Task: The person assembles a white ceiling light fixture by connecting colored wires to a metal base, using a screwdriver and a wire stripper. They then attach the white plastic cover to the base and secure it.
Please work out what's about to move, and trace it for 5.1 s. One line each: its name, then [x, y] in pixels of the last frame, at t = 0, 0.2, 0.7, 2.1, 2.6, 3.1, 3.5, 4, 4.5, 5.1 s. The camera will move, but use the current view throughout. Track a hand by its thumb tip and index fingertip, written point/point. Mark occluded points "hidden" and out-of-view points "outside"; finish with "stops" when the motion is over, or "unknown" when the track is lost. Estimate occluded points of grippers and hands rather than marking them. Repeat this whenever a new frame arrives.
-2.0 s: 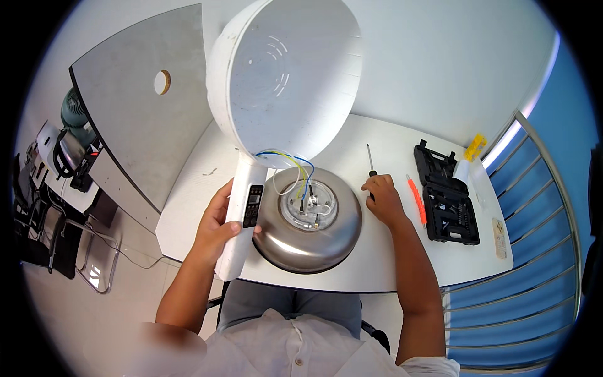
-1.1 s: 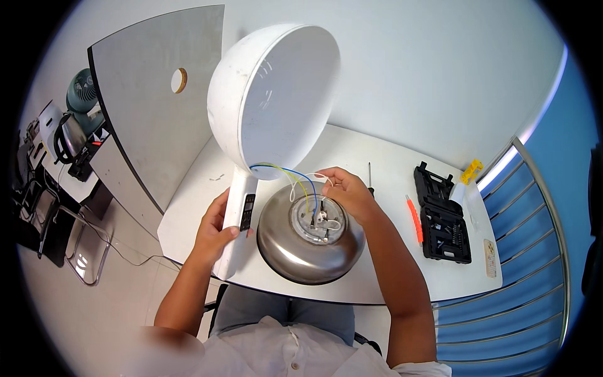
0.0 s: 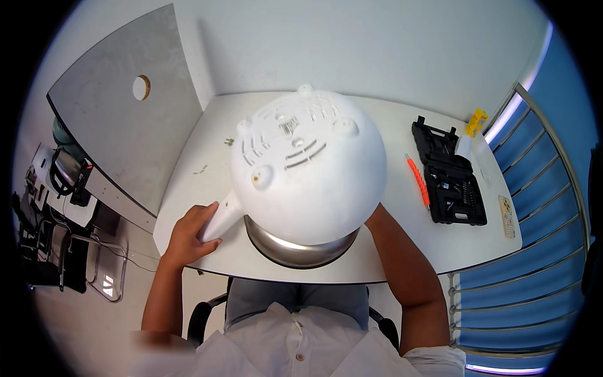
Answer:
white plastic cover with handle: [306, 168] [306, 171] [304, 202] [296, 205] [297, 204] [300, 202] [301, 202] [307, 188] [298, 147] [280, 130]
left hand: [217, 243]/[218, 202] [215, 241]/[215, 202] [205, 245]/[216, 210] [224, 240]/[218, 188] [276, 268]/[280, 203] [275, 248]/[272, 230] [277, 237]/[272, 216] [261, 139]/[269, 138] [244, 94]/[258, 101] [209, 95]/[228, 95]
right hand: [324, 197]/[331, 167] [328, 209]/[333, 178] [397, 226]/[399, 200] [352, 225]/[359, 168] [365, 219]/[354, 168] [368, 220]/[361, 166] [369, 213]/[360, 159] [369, 122]/[354, 115] [350, 80]/[336, 92] [344, 45]/[330, 58]

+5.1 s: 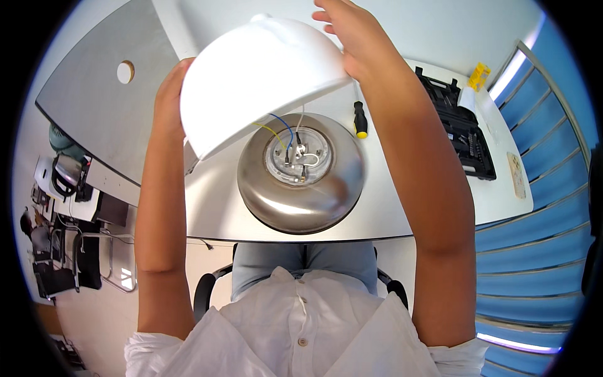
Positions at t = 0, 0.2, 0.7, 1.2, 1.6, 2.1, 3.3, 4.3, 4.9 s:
white plastic cover with handle: [259, 83] [242, 79] [242, 71] [244, 73] [245, 75] [245, 76] [263, 85] [293, 163] [288, 171]
left hand: [185, 62]/[205, 60] [191, 60]/[205, 58] [196, 50]/[209, 44] [191, 56]/[205, 48] [187, 59]/[202, 48] [188, 63]/[199, 52] [172, 70]/[192, 67] [224, 191]/[213, 148] [238, 283]/[237, 277]
right hand: outside/[303, 8] outside/[298, 4] outside outside outside outside [354, 29]/[324, 19] [367, 124]/[363, 101] [321, 233]/[335, 191]

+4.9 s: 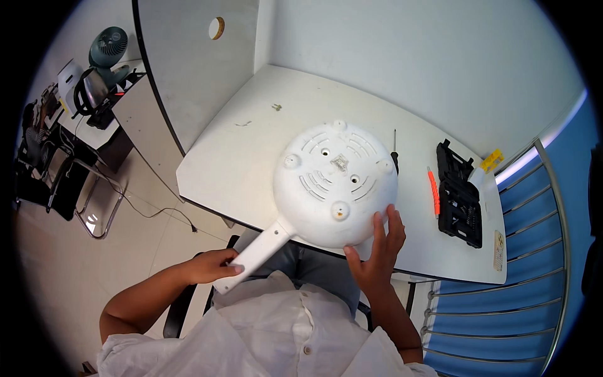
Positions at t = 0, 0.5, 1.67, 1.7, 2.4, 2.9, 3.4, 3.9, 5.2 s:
white plastic cover with handle: [332, 187] [352, 181] [363, 186] [362, 187] [356, 202] [358, 197] [396, 201] [420, 166] [435, 144]
white wire: [381, 133] [381, 133] [381, 133] [381, 133] [381, 133] [381, 133] [381, 133] [381, 133] [395, 160]
left hand: [242, 271]/[238, 265] [306, 267]/[289, 265] [340, 174]/[351, 132] [339, 178]/[351, 135] [325, 192]/[338, 156] [321, 189]/[335, 149] [308, 169]/[310, 139] [331, 179]/[340, 143] [386, 188]/[400, 157]
right hand: [346, 247]/[375, 215] [312, 269]/[320, 238] [377, 304]/[399, 272] [378, 305]/[399, 273] [379, 314]/[399, 281] [387, 310]/[402, 281] [412, 306]/[422, 276] [445, 282]/[445, 256] [457, 286]/[455, 253]

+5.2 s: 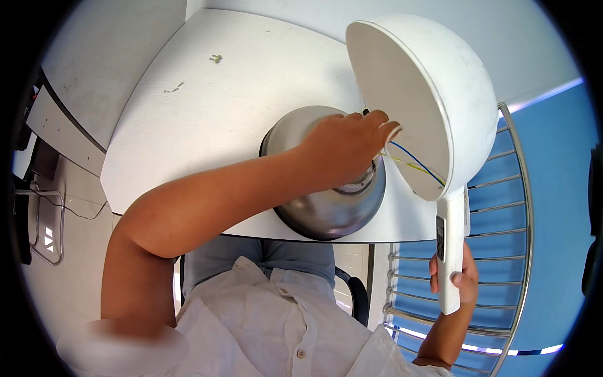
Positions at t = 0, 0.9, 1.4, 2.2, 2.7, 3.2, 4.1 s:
white plastic cover with handle: [429, 111] [440, 131] [445, 133] [452, 132] [444, 131] [433, 130] [339, 167]
white wire: [392, 135] [391, 137] [389, 123] [403, 146] [410, 136] hidden hidden
left hand: [371, 162]/[390, 125] [392, 149]/[378, 140] [373, 108]/[350, 105] [388, 137]/[387, 125] [375, 165]/[394, 134] [364, 165]/[383, 147] [262, 145]/[293, 129]
right hand: [455, 275]/[443, 232] [430, 278]/[407, 259] [421, 285]/[402, 259] [433, 277]/[410, 238] [429, 279]/[405, 260] [416, 284]/[412, 242] [384, 275]/[396, 238]

